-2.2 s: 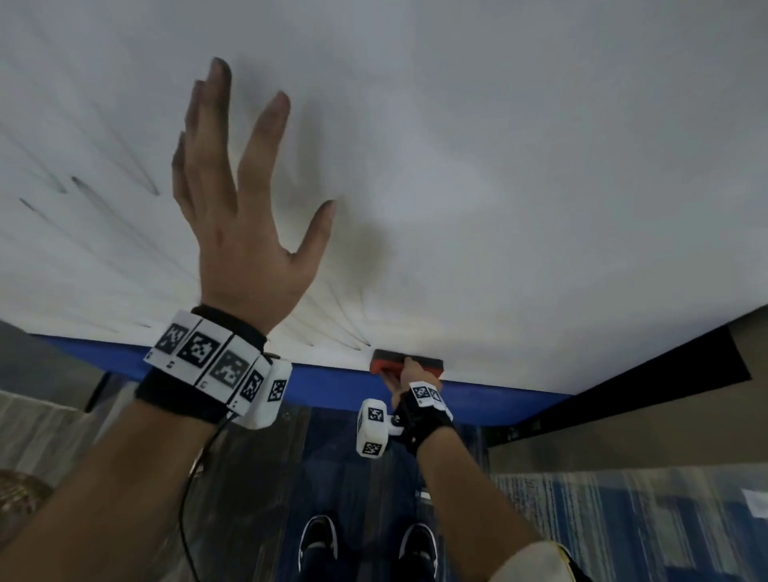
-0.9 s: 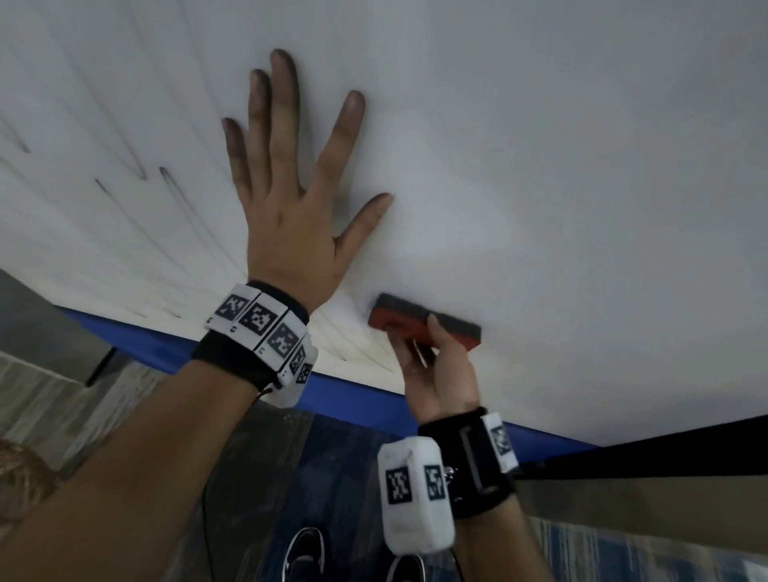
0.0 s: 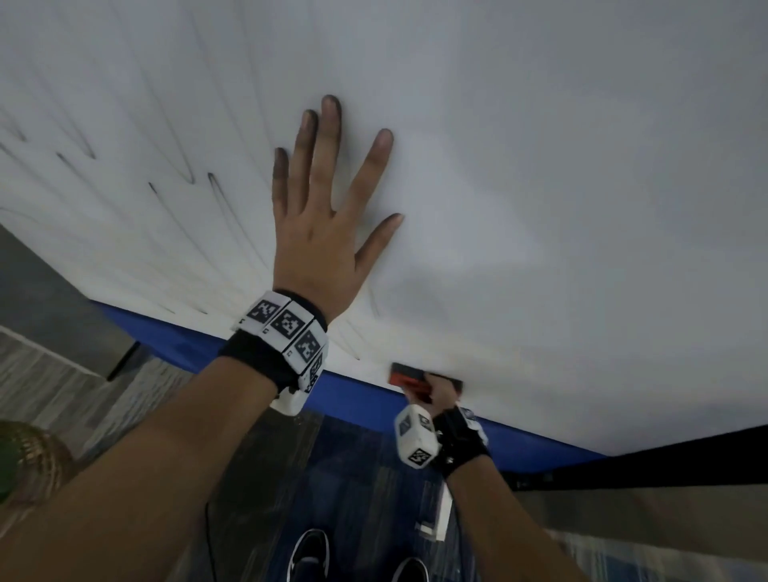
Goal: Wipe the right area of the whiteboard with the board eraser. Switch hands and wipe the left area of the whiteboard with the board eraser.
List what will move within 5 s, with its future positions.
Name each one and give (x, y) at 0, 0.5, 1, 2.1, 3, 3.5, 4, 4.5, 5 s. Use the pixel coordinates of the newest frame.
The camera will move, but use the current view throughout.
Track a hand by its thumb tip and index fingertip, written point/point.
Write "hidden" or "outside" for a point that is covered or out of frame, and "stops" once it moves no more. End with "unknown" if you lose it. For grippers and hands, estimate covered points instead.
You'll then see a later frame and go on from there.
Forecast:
red board eraser: (425, 380) (351, 310) (344, 343) hidden hidden hidden hidden hidden hidden
left hand: (395, 206)/(370, 140) (326, 154)/(323, 55) (318, 174)/(333, 86) unknown
right hand: (421, 381)/(419, 378) (351, 304)/(351, 297) (345, 337)/(334, 338) unknown

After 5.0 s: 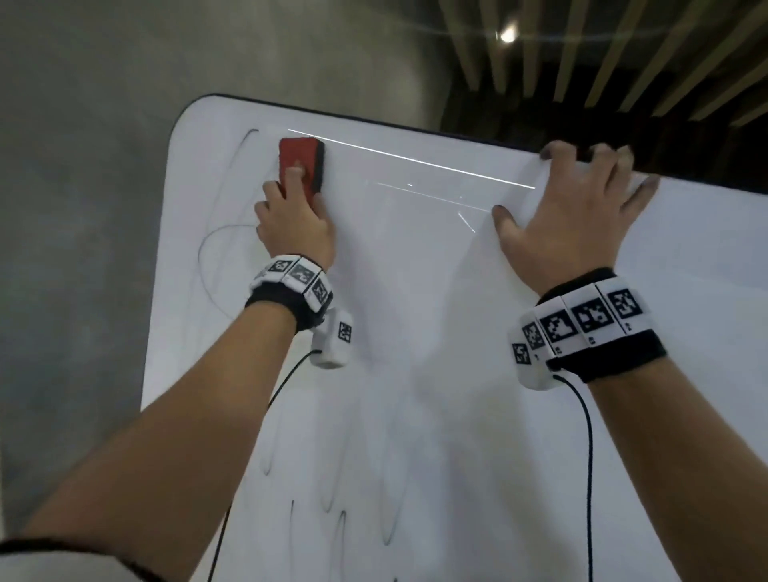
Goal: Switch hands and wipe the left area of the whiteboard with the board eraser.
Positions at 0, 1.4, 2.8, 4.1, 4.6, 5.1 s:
red board eraser: (300, 172) (177, 210) (174, 269) (329, 333) (397, 399) (407, 395)
left hand: (315, 199)/(299, 172) (195, 223)/(171, 211) (193, 281)/(174, 269) (326, 361)/(316, 331) (388, 421)/(385, 391) (407, 427)/(401, 395)
right hand: (503, 210)/(552, 159) (368, 196)/(408, 129) (380, 249)/(405, 182) (397, 308)/(406, 247) (490, 373)/(484, 321) (527, 415)/(534, 353)

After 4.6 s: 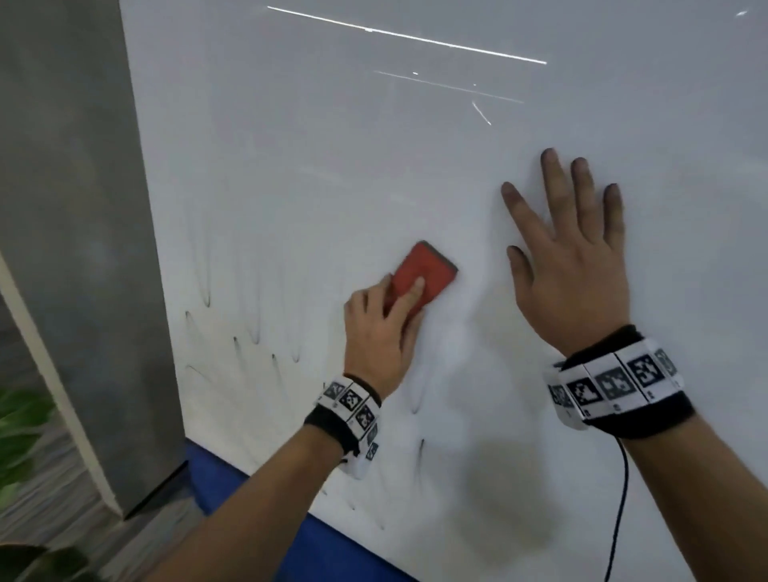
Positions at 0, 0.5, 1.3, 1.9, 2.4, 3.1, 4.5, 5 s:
red board eraser: (419, 280) (430, 275) (455, 417) (429, 414) (386, 405) (321, 235) (336, 393) (263, 336)
left hand: (410, 302)/(407, 272) (431, 306)/(423, 275) (458, 443)/(453, 423) (430, 438)/(425, 418) (394, 423)/(378, 403) (331, 269)/(317, 244) (332, 416)/(331, 401) (274, 352)/(258, 342)
right hand: (523, 242)/(521, 181) (562, 283)/(578, 214) (569, 319)/(585, 251) (554, 320)/(580, 252) (518, 314)/(573, 252) (459, 313)/(461, 253) (368, 264)/(378, 206) (369, 266)/(377, 208)

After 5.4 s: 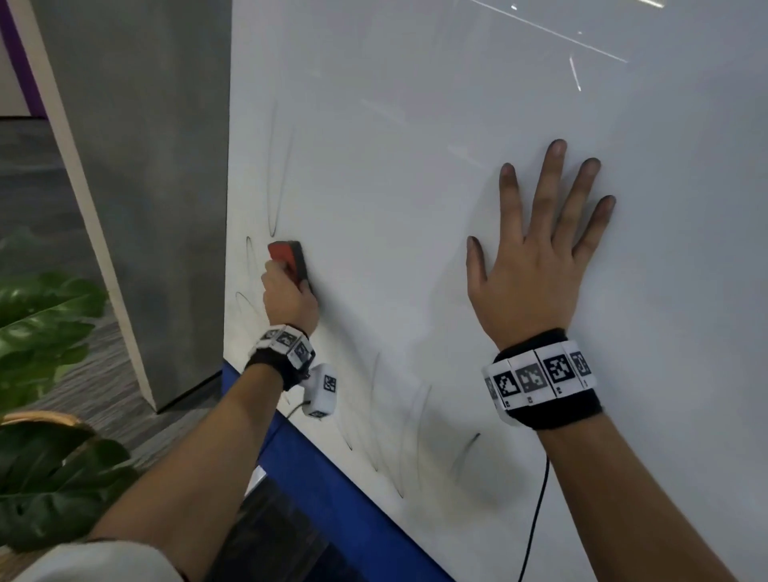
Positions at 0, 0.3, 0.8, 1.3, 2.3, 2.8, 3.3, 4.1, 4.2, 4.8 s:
red board eraser: (288, 265) (341, 173) (335, 138) (265, 234) (270, 318) (306, 327) (380, 376) (432, 480) (433, 522) (399, 498)
left hand: (302, 285)/(287, 271) (342, 212)/(334, 186) (327, 174)/(321, 141) (281, 254)/(262, 243) (285, 323)/(268, 322) (325, 335)/(308, 328) (398, 387)/(379, 374) (445, 475)/(421, 471) (436, 506)/(417, 511) (405, 491)/(386, 491)
right hand: (480, 236)/(518, 166) (446, 218)/(463, 127) (405, 211)/(420, 133) (401, 214)/(418, 139) (434, 278)/(419, 224) (489, 355)/(471, 311) (581, 438)/(557, 389) (584, 482)/(576, 433) (575, 483)/(575, 434) (559, 477)/(570, 435)

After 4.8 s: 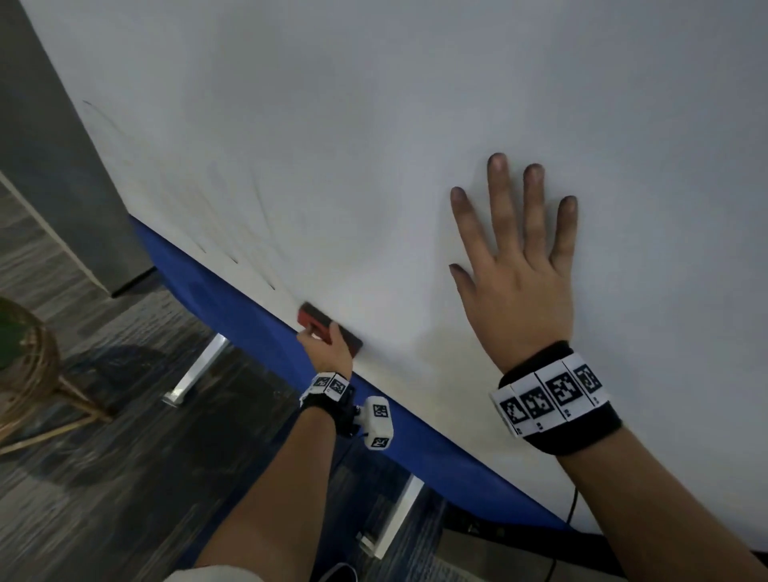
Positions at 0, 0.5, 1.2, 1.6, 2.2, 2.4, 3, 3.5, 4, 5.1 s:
red board eraser: (329, 330) (331, 346) (313, 267) (264, 257) (278, 296) (271, 232) (223, 150) (241, 257) (241, 277) (210, 243)
left hand: (333, 322)/(315, 325) (326, 333)/(311, 341) (319, 268)/(297, 266) (270, 251)/(251, 255) (272, 286)/(263, 295) (274, 229)/(258, 232) (233, 152)/(212, 146) (238, 243)/(229, 251) (238, 269)/(229, 277) (206, 230)/(197, 238)
right hand: (467, 256)/(470, 183) (457, 260)/(466, 189) (391, 190)/(385, 90) (396, 196)/(388, 101) (324, 147)/(299, 45) (321, 144)/(299, 47) (312, 120)/(269, 51) (277, 125)/(248, 32) (270, 128)/(243, 41) (230, 112)/(176, 44)

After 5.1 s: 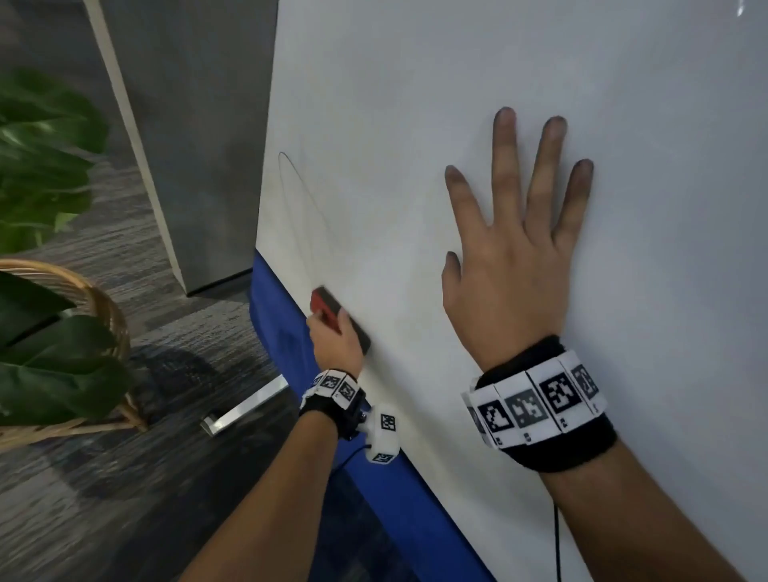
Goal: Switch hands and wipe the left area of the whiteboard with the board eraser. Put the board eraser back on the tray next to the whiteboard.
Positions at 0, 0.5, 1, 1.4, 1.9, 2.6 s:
red board eraser: (340, 320) (292, 221) (350, 188) (291, 204) (306, 266) outside
left hand: (343, 308)/(326, 309) (288, 212)/(277, 220) (359, 195)/(337, 180) (289, 196)/(278, 202) (309, 255)/(296, 258) outside/(761, 512)
right hand: (482, 245)/(466, 163) (455, 244)/(464, 160) (467, 248)/(459, 171) (463, 256)/(456, 176) (432, 261)/(454, 178) outside

